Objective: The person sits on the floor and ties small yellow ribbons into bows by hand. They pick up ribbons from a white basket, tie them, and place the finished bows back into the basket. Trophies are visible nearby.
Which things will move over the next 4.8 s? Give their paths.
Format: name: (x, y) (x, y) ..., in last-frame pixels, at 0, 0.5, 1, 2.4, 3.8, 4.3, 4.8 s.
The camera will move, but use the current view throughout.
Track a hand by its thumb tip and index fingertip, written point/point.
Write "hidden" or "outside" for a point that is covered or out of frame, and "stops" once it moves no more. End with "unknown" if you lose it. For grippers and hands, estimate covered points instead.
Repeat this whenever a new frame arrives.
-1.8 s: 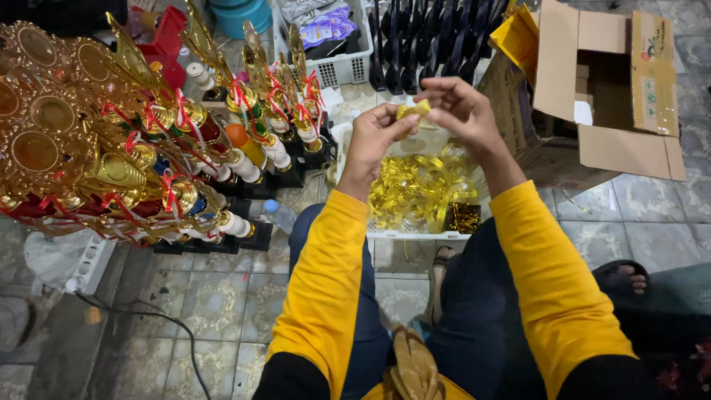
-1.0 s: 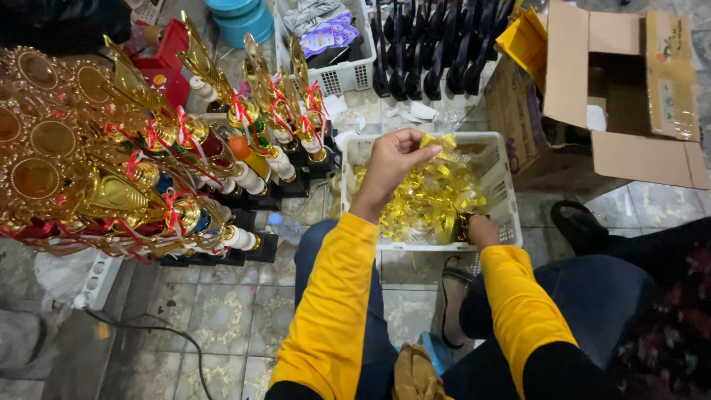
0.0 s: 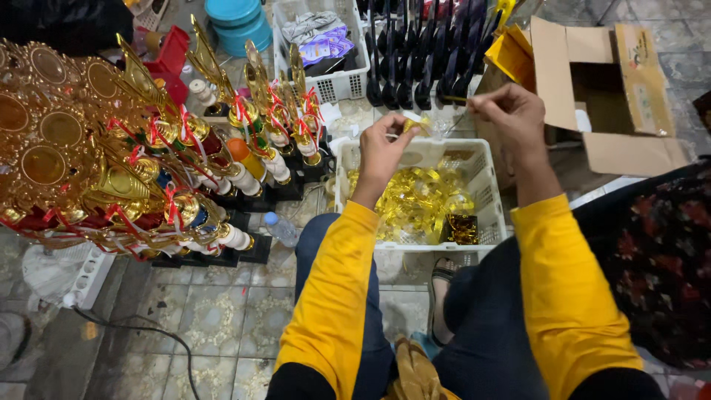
gold ribbon bow: (417, 126) (401, 115) (403, 118) (402, 118) (426, 140) (412, 127) (415, 128)
gold twist tie: (455, 99) (425, 117) (418, 129) (409, 133) hidden hidden hidden
left hand: (418, 130)/(410, 127) (396, 116)/(392, 120) (400, 121)/(402, 118) (403, 119)/(395, 109) (425, 141)/(431, 136) (411, 131)/(405, 129) (421, 128)/(418, 118)
right hand: (471, 99)/(475, 100) (442, 121)/(449, 125) (428, 134)/(426, 124) (415, 138)/(412, 130) (439, 133)/(444, 117) (424, 138)/(424, 136) (424, 139)/(424, 131)

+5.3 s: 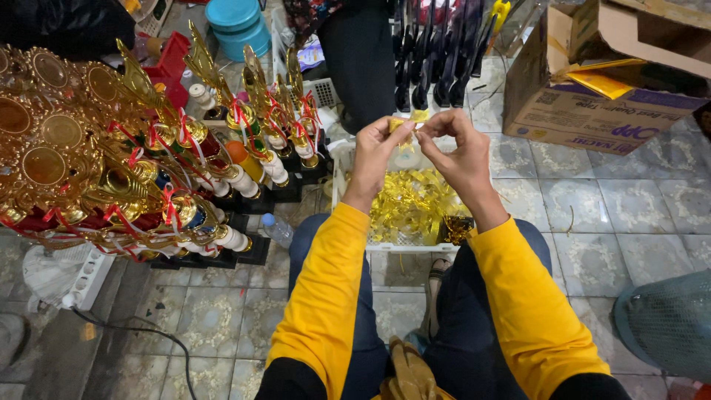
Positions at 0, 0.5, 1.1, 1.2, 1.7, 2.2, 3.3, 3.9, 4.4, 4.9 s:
gold ribbon bow: (408, 123) (403, 126) (415, 124) (419, 125) (435, 137) (418, 126) (422, 118) (426, 138) (423, 131) (418, 175)
left hand: (413, 123)/(413, 120) (405, 122)/(403, 123) (410, 127)/(411, 136) (414, 129)/(414, 137) (423, 136)/(427, 126) (417, 134)/(419, 131) (411, 127)/(413, 120) (421, 141)/(423, 133) (419, 133)/(418, 131) (400, 129)/(381, 115)
right hand: (420, 133)/(428, 125) (418, 135)/(418, 129) (420, 131)/(419, 135) (424, 130)/(423, 131) (425, 142)/(425, 144) (430, 128)/(429, 129) (444, 134)/(444, 112) (427, 133)/(432, 129) (417, 144)/(427, 126) (426, 182)/(423, 174)

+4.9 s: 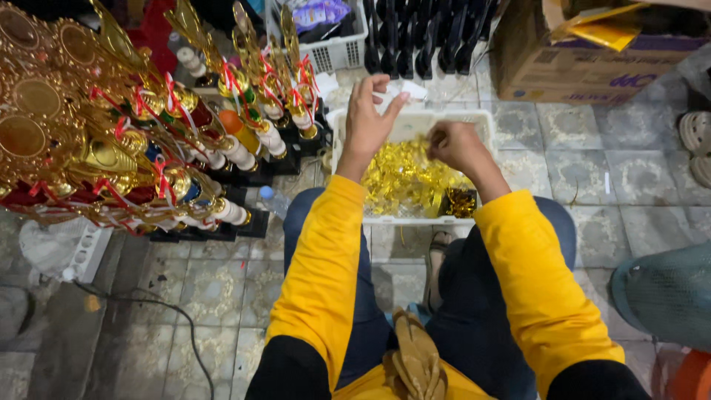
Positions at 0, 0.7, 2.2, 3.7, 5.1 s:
gold ribbon bow: hidden hidden (415, 123) (417, 93) (400, 71)
left hand: (406, 96)/(385, 80) (393, 112)/(386, 97) (407, 113)/(404, 102) (408, 110)/(412, 101) (402, 88)/(397, 81)
right hand: (431, 154)/(428, 145) (443, 208)/(441, 204) (430, 130)/(415, 120) (429, 91)/(430, 82) (411, 88)/(423, 55)

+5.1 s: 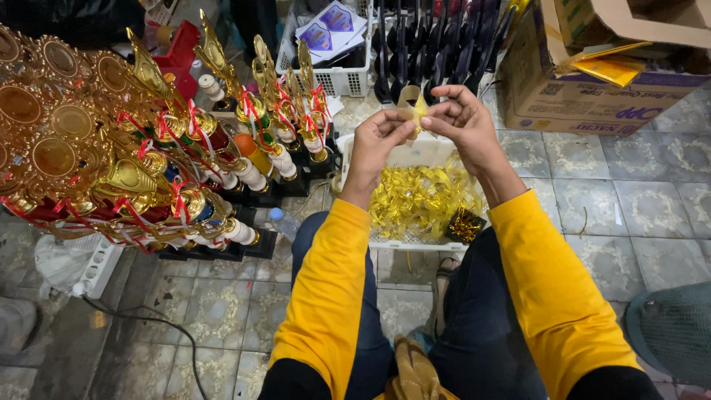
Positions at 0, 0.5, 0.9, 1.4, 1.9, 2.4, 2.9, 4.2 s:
gold ribbon bow: (413, 107) (412, 107) (417, 110) (419, 115) (419, 122) (420, 122) (418, 113) (424, 116)
left hand: (415, 122)/(410, 116) (418, 122)/(413, 118) (422, 128)/(417, 123) (423, 130)/(416, 122) (423, 130)/(416, 119) (420, 131)/(416, 124) (417, 130)/(409, 112) (426, 135)/(427, 129)

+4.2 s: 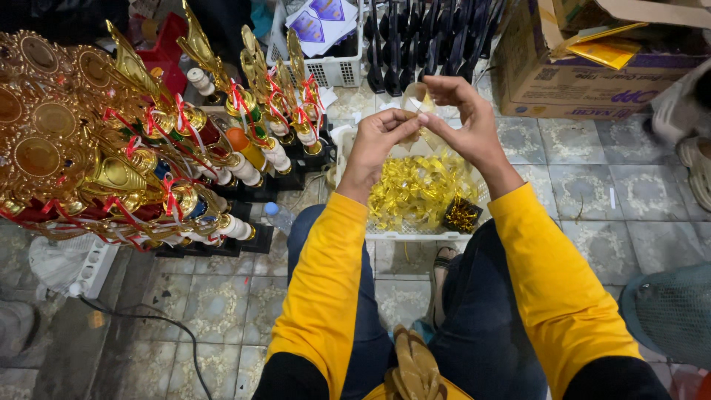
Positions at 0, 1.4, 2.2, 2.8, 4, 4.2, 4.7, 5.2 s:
gold ribbon bow: (417, 104) (415, 114) (422, 122) (415, 120) (402, 100) (401, 100) (406, 114) (409, 114)
gold twist tie: hidden hidden hidden hidden (420, 109) (418, 115) (432, 116) (428, 131)
left hand: (419, 124)/(420, 118) (417, 122)/(411, 108) (422, 127)/(416, 121) (415, 124)/(409, 125) (398, 101)/(395, 103) (398, 106)/(398, 105) (403, 116)/(407, 111) (410, 111)/(410, 111)
right hand: (421, 114)/(427, 79) (422, 116)/(423, 93) (465, 215)/(464, 210) (470, 200)/(476, 197) (432, 121)/(431, 120) (429, 128)/(428, 131) (438, 103)/(425, 98) (424, 115)/(429, 108)

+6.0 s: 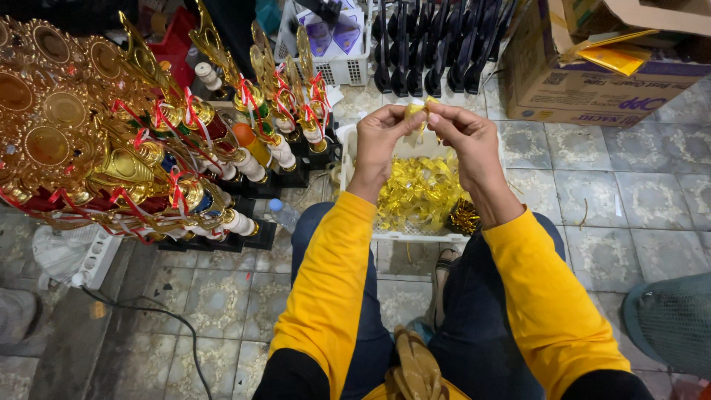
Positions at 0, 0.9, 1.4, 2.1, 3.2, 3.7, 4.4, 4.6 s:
gold ribbon bow: (419, 112) (435, 116) (438, 116) (440, 143) (440, 116) (432, 115) (431, 116) (426, 119)
left hand: (425, 116)/(417, 110) (429, 118)/(427, 111) (435, 119)/(433, 111) (439, 149)/(434, 143) (445, 125)/(442, 111) (437, 121)/(434, 111) (435, 123)/(432, 117) (433, 121)/(429, 116)
right hand: (428, 116)/(430, 104) (429, 132)/(432, 123) (449, 127)/(443, 120) (446, 135)/(459, 124) (447, 120)/(459, 101) (444, 124)/(447, 122) (436, 138)/(436, 129) (438, 141)/(437, 133)

